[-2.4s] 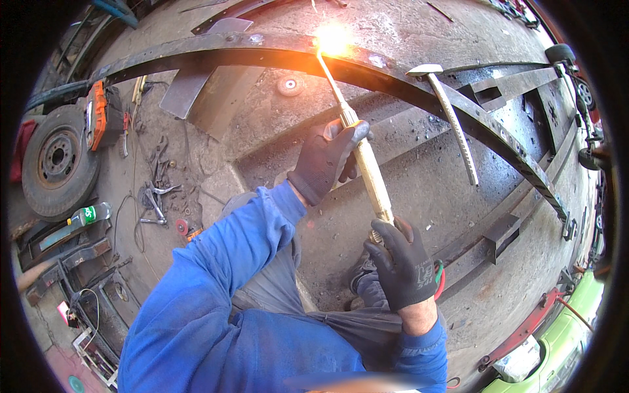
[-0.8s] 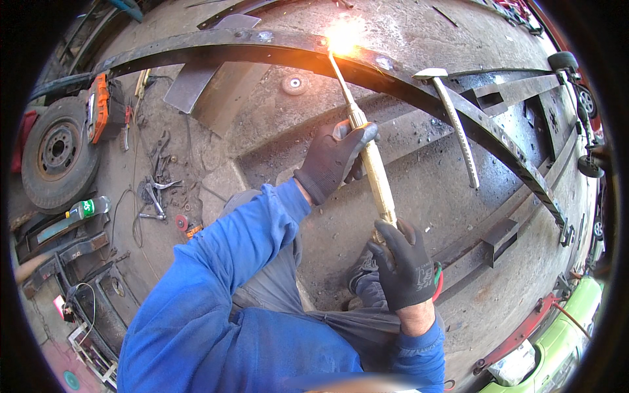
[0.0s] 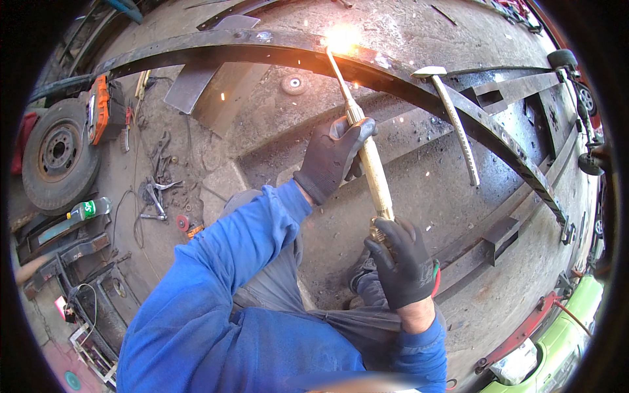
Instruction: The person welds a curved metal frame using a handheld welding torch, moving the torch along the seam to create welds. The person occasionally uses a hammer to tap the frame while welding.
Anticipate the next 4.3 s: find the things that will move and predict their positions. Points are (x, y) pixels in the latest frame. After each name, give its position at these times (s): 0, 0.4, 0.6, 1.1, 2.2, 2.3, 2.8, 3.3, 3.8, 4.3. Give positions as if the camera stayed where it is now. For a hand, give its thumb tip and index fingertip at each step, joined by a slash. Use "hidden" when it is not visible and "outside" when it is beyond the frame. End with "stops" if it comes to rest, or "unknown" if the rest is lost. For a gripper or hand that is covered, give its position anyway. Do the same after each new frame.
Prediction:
brass welding torch: (370, 155) (370, 156) (369, 156) (371, 158) (379, 174) (378, 173) (353, 171) (351, 174) stops
metal-handled hammer: (453, 116) (453, 116) (453, 116) (453, 116) (464, 122) (465, 134) (408, 102) (371, 85) (382, 69) (416, 189)
left hand: (368, 122)/(372, 137) (369, 124)/(371, 139) (366, 122)/(372, 137) (371, 124)/(379, 143) (390, 137)/(385, 164) (390, 136)/(386, 161) (359, 134)/(363, 161) (351, 147)/(360, 153) (359, 139)/(362, 165) (358, 138)/(361, 168)
right hand: (370, 248)/(379, 221) (371, 249)/(381, 222) (371, 250)/(381, 223) (371, 248)/(380, 221) (457, 134)/(459, 125) (460, 150)/(460, 136) (398, 117)/(399, 116) (364, 94)/(373, 83) (372, 87)/(383, 81) (407, 213)/(411, 207)

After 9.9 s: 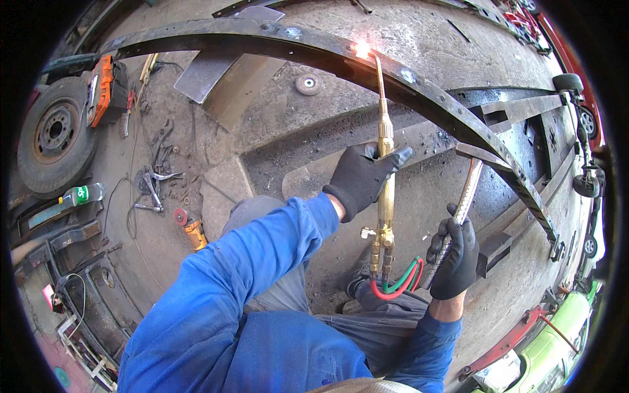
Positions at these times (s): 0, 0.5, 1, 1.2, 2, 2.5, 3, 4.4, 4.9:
metal-handled hammer: (464, 203) (464, 204) (463, 204) (463, 203) (461, 202) (458, 196) (419, 97) (399, 89) (437, 117)
left hand: (408, 156)/(390, 172) (408, 160)/(390, 176) (409, 157)/(391, 173) (409, 155)/(390, 171) (408, 157)/(390, 173) (408, 157)/(390, 173) (407, 164)/(391, 181) (420, 180)/(409, 182) (414, 166)/(395, 187)
right hand: (456, 218)/(450, 207) (456, 219)/(450, 207) (455, 220)/(449, 207) (455, 220)/(449, 207) (453, 217)/(447, 206) (445, 214)/(448, 202) (426, 131)/(438, 99) (407, 113)/(419, 81) (431, 146)/(447, 118)

